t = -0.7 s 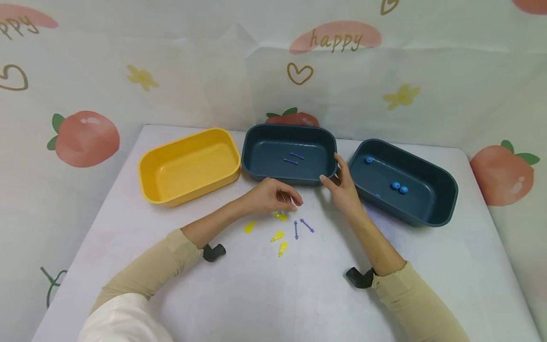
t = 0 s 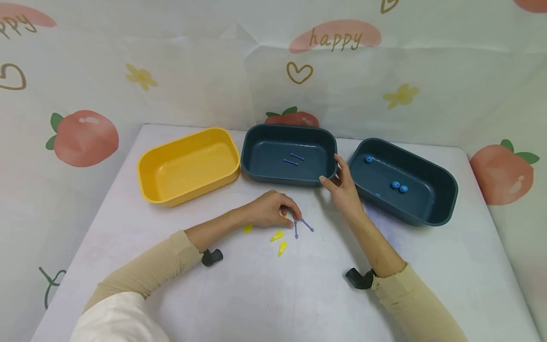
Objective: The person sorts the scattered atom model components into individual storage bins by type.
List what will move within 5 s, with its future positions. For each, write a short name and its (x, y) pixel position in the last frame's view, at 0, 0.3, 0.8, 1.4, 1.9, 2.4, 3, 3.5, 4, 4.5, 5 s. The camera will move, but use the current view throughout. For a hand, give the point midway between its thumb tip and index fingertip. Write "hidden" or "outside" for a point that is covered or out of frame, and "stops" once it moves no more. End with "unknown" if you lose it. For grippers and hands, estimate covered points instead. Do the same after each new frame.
purple bond rod: (296, 230) (295, 230) (295, 229) (296, 209) (297, 199) (295, 184) (297, 168) (291, 158) stops
left hand: (295, 224) (295, 228) (293, 230) (293, 213) (293, 200) (295, 184) (289, 168) (282, 160) (281, 151) (284, 150) (286, 150)

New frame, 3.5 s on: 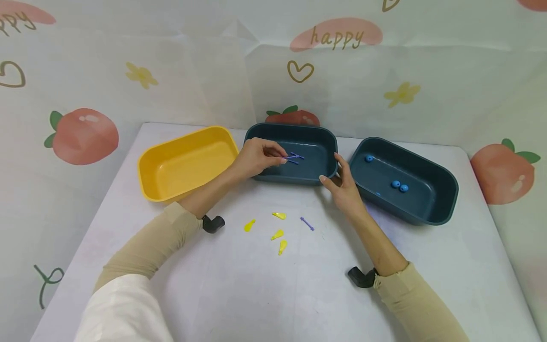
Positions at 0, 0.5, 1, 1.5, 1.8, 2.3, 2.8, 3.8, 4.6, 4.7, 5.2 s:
left hand: (283, 159) (282, 150) (285, 149) (287, 149) (288, 151) (287, 154) (287, 154) (292, 150) (298, 175) (297, 183) (300, 211)

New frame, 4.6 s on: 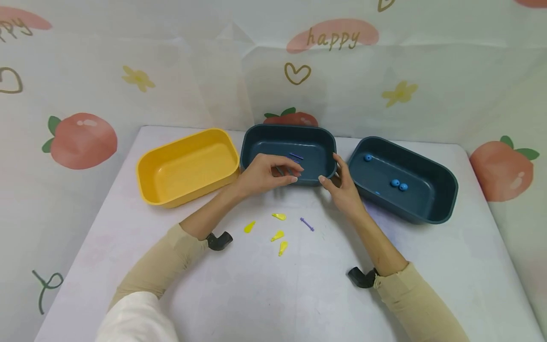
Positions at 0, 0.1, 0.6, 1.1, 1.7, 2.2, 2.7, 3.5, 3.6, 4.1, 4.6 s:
purple bond rod: (307, 224) (307, 224) (307, 224) (307, 224) (306, 224) (309, 223) (308, 216) (308, 204) (307, 200) (305, 187) (299, 170)
left hand: (296, 177) (296, 184) (300, 212) (300, 222) (301, 222) (302, 222) (303, 217) (301, 205) (300, 202) (297, 187) (291, 171)

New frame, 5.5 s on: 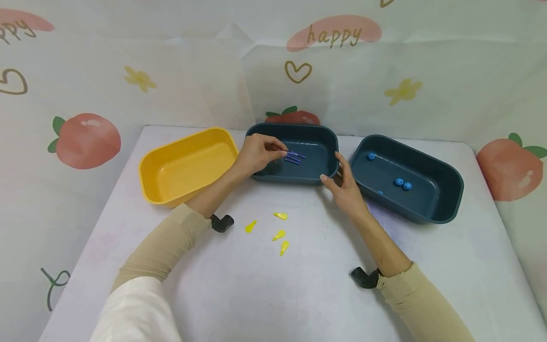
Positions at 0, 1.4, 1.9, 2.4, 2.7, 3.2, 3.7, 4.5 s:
left hand: (284, 153) (287, 152) (289, 152) (291, 152) (289, 152) (287, 149) (283, 145) (266, 140)

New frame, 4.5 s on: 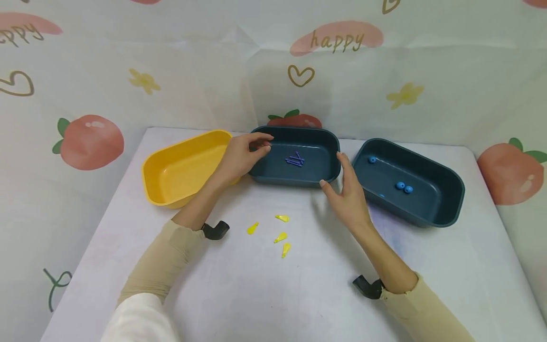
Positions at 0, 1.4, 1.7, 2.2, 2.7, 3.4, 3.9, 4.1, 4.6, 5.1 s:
left hand: (269, 143) (183, 163) (173, 169) (157, 173) (153, 180) stops
right hand: (329, 166) (296, 199) (292, 204) (286, 211) (283, 214) (279, 219) (278, 222) (278, 223) (275, 222) (272, 217)

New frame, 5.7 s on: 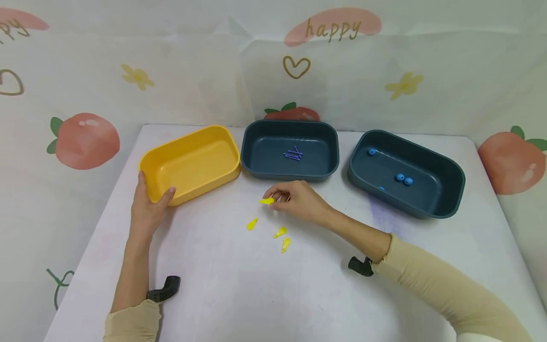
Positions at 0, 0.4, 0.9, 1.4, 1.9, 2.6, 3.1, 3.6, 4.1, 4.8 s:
yellow teardrop model piece: (268, 201) (264, 186) (259, 174) (247, 161) (235, 151) (216, 148) (208, 152) (199, 154) (190, 154) (192, 158)
right hand: (265, 204) (262, 188) (257, 176) (245, 163) (232, 153) (211, 148) (203, 153) (194, 155) (185, 155) (185, 158)

